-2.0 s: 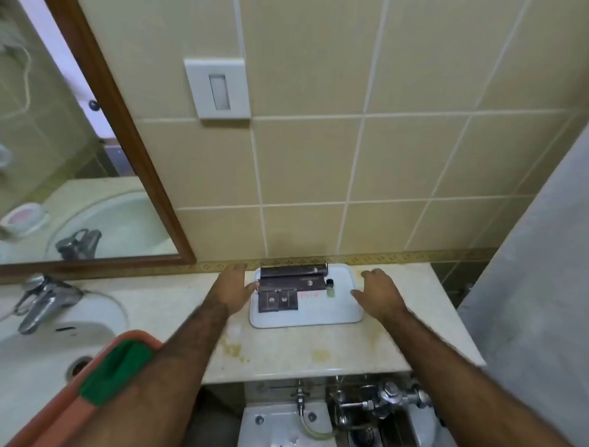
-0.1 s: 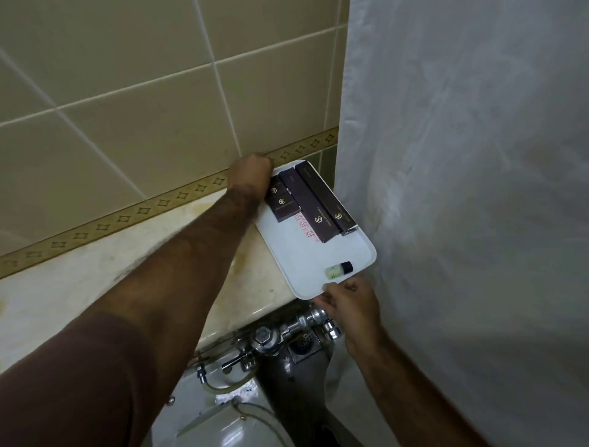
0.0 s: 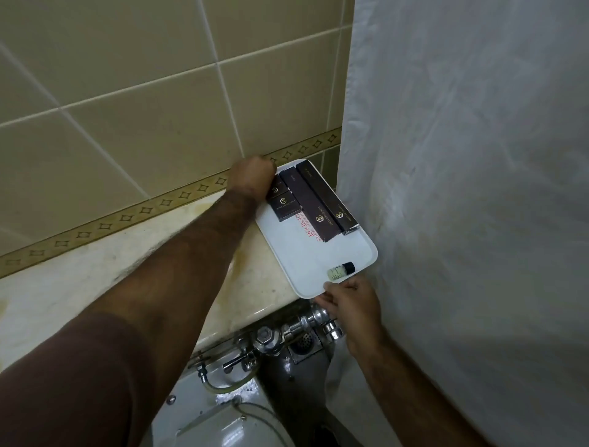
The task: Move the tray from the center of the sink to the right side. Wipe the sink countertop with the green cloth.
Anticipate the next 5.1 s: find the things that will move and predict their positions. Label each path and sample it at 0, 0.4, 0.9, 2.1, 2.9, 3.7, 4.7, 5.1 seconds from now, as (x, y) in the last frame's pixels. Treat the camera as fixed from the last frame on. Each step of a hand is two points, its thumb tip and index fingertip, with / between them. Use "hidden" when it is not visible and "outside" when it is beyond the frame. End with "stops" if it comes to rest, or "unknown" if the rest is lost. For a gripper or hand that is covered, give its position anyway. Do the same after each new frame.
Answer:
white tray with toiletries: (312, 229) (298, 228) stops
green cloth: hidden hidden hidden outside outside outside (166, 320) (175, 310)
left hand: (258, 175)/(261, 176) (240, 182)/(244, 169) outside outside outside (22, 367)/outside (158, 296)/(163, 272) (69, 321)/(41, 304)
right hand: (325, 289)/(333, 292) (323, 230)/(343, 245) outside outside (5, 383)/(48, 371) (95, 290)/(107, 251) (168, 288)/(178, 266) (154, 314)/(189, 267)

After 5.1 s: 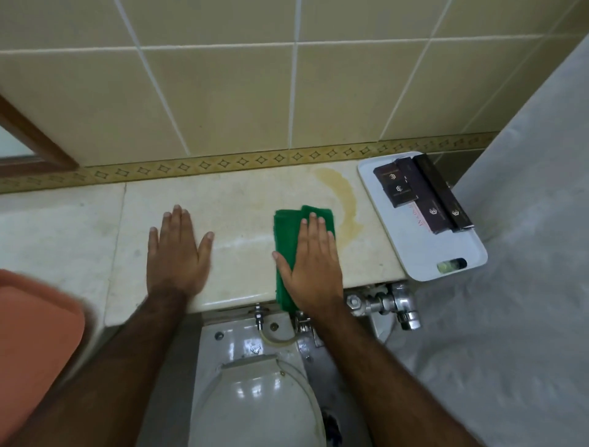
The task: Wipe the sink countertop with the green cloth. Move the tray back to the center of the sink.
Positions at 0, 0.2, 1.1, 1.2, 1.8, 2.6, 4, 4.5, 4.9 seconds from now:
green cloth: (300, 253) (327, 254) (271, 229) (254, 256) (289, 249) (256, 256) (129, 234) (99, 240) (99, 240)
left hand: (208, 234)/(182, 213) (208, 234)/(182, 213) (207, 234)/(182, 214) (207, 234)/(182, 214) (204, 233)/(181, 212) (212, 226)/(195, 219) (41, 226)/(17, 217) (252, 165)/(226, 131) (383, 181)/(373, 152)
right hand: (279, 251)/(311, 221) (305, 238)/(343, 220) (246, 220)/(266, 191) (232, 257)/(241, 219) (262, 244)/(281, 209) (270, 267)/(291, 267) (123, 227)/(148, 199) (321, 180)/(359, 144) (466, 257)/(496, 255)

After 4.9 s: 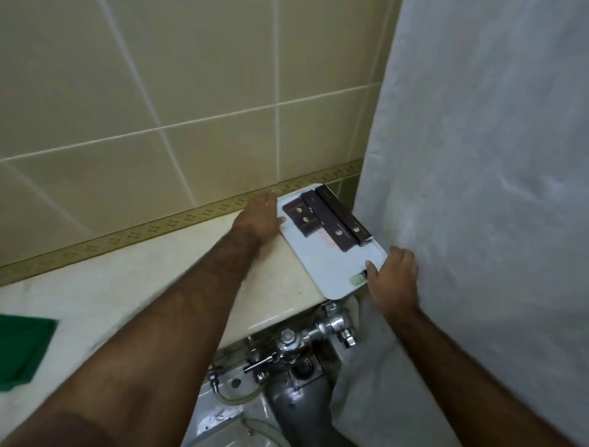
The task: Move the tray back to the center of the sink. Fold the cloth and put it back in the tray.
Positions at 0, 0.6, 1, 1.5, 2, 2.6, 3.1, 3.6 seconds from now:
white tray with toiletries: (329, 241) (318, 249) (235, 281) (182, 280) (177, 264) (160, 271) stops
green cloth: (22, 348) (22, 348) (22, 348) (22, 348) (22, 348) (50, 328) outside outside
left hand: (284, 216)/(271, 192) (252, 223)/(247, 214) (148, 304)/(143, 301) (86, 339)/(85, 350) (101, 319)/(87, 322) outside outside outside
right hand: (368, 266)/(392, 257) (375, 270)/(369, 280) (300, 270)/(300, 275) (245, 246)/(246, 239) (234, 233)/(238, 227) (17, 340)/(54, 320) outside outside

